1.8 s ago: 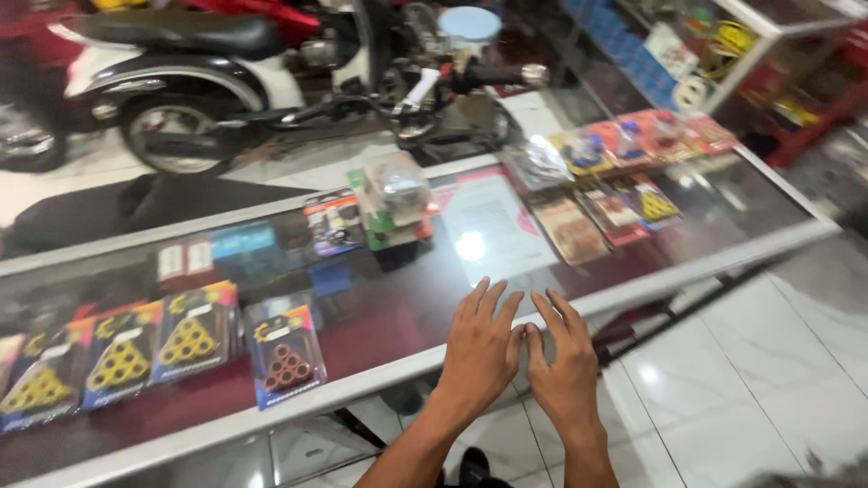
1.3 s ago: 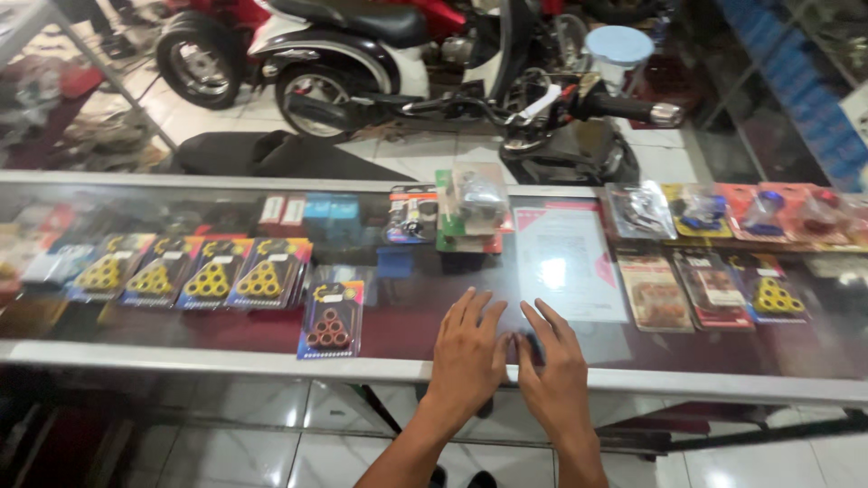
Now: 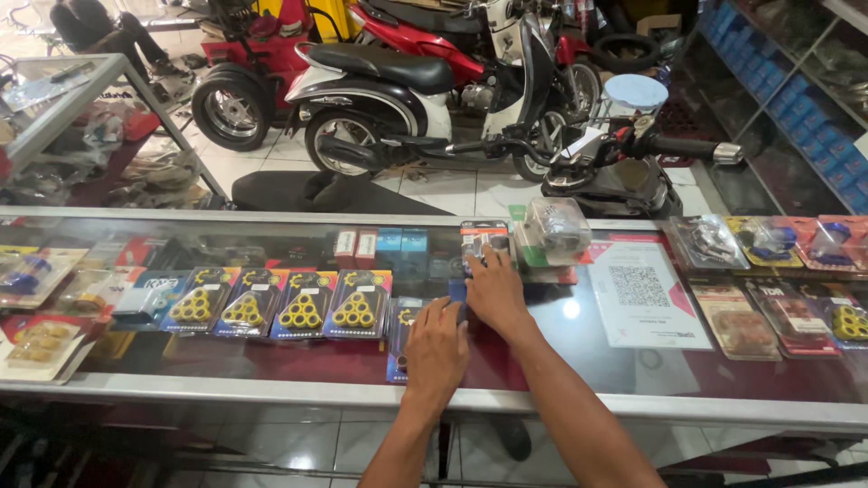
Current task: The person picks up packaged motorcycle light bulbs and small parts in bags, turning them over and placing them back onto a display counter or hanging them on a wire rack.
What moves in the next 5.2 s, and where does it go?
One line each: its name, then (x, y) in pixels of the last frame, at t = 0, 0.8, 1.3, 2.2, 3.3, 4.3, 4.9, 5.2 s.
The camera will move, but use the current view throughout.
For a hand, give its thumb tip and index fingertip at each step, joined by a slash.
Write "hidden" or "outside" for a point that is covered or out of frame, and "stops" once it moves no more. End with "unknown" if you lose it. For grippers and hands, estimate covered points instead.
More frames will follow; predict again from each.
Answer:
black and orange LED bulb pack: (486, 248) (484, 279) (493, 293) (693, 389) (648, 443) hidden hidden hidden
left hand: (464, 325)/(456, 302) (486, 287)/(464, 265) (488, 311)/(463, 289) (630, 375)/(631, 372) (628, 449)/(647, 461) outside unknown
right hand: (466, 282)/(467, 254) (488, 314)/(497, 287) (506, 330)/(515, 313) (661, 386)/(662, 374) outside outside unknown

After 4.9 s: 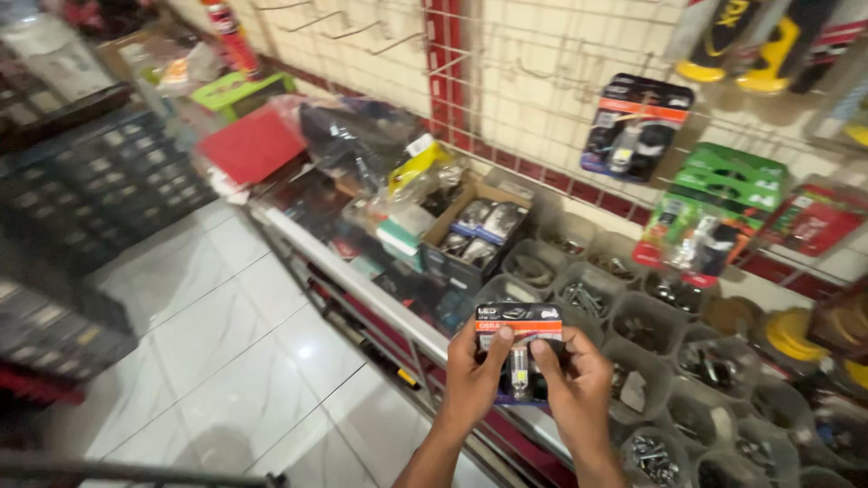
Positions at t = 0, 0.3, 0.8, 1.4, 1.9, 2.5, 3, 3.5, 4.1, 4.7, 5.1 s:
black and orange LED bulb pack: (518, 354) (572, 294) (609, 175) (614, 148) (619, 132) (624, 128) (630, 126) (629, 128) (638, 131) (638, 131) hidden
left hand: (508, 328)/(514, 325) (565, 271)/(565, 265) (608, 140)/(609, 145) (616, 115)/(624, 111) (617, 109)/(605, 98) (612, 114)/(600, 112) (609, 127)/(594, 117) (601, 135)/(586, 122) (568, 175)/(566, 151) (515, 283)/(514, 243) (436, 342)/(420, 308)
right hand: (536, 344)/(534, 338) (595, 290)/(596, 278) (637, 174)/(643, 166) (636, 153)/(686, 123) (610, 158)/(689, 116) (613, 150)/(685, 111) (609, 159)/(686, 122) (589, 182)/(661, 137) (581, 210)/(629, 164) (527, 291)/(535, 241) (451, 338)/(445, 294)

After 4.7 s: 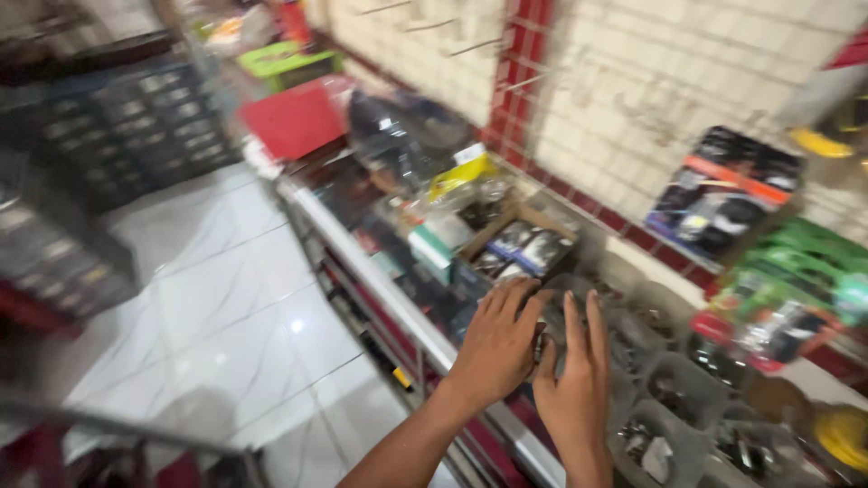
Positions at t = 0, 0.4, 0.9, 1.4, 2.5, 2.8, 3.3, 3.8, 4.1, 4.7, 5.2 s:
left hand: (540, 332)/(548, 291) (445, 377)/(436, 339) outside/(258, 469) outside outside unknown
right hand: (550, 343)/(570, 293) (461, 376)/(464, 329) (300, 480)/(283, 433) outside outside outside unknown

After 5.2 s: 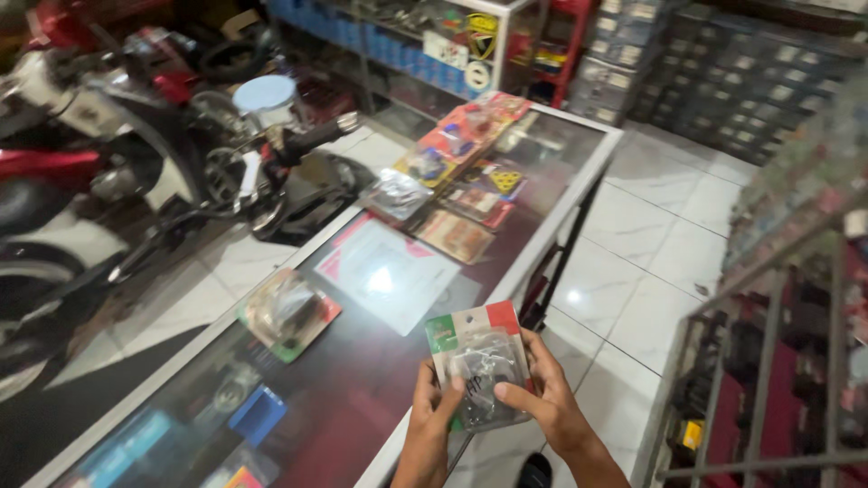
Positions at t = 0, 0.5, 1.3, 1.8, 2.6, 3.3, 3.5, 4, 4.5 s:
green-white-red blister pack marked HP: (479, 367) (666, 399) outside outside outside outside outside outside outside
left hand: (462, 376)/(458, 355) (587, 344)/(590, 330) outside outside outside outside outside outside outside
right hand: (498, 388)/(499, 330) (622, 427)/(623, 361) outside outside outside outside outside outside outside

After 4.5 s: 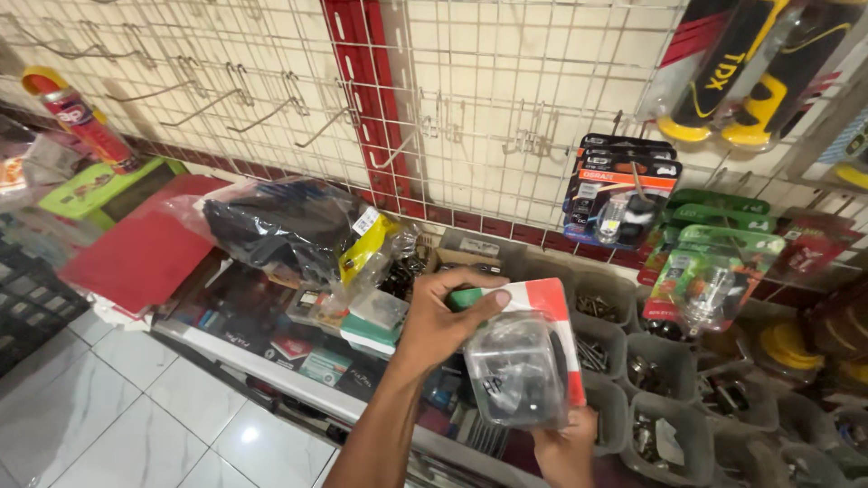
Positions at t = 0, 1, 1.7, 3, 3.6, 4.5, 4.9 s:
green-white-red blister pack marked HP: (518, 352) (489, 215) (490, 209) (506, 172) (513, 163) (515, 167) (514, 171)
left hand: (505, 297)/(504, 286) (490, 133)/(487, 110) (495, 134)/(502, 125) (517, 121)/(518, 113) (505, 118)/(497, 103) (506, 142)/(519, 128) (501, 148)/(515, 127)
right hand: (533, 415)/(532, 401) (526, 152)/(527, 159) (529, 146)/(528, 151) (473, 210)/(506, 154) (479, 211)/(506, 147) (479, 202)/(508, 147) (483, 214)/(508, 152)

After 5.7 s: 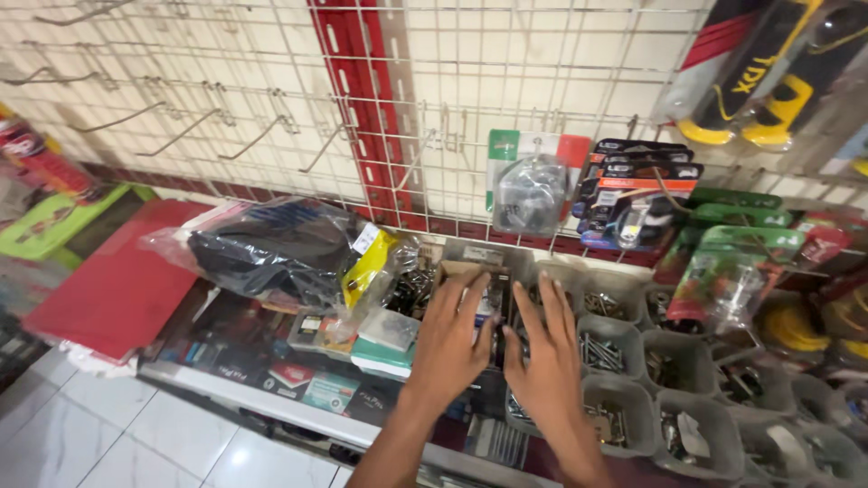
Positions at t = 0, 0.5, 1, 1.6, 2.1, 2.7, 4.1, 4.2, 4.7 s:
left hand: (491, 319)/(484, 273) (469, 381)/(453, 337) (396, 469)/(368, 442) outside outside unknown
right hand: (511, 330)/(518, 283) (486, 380)/(485, 334) (411, 463)/(396, 416) outside outside unknown

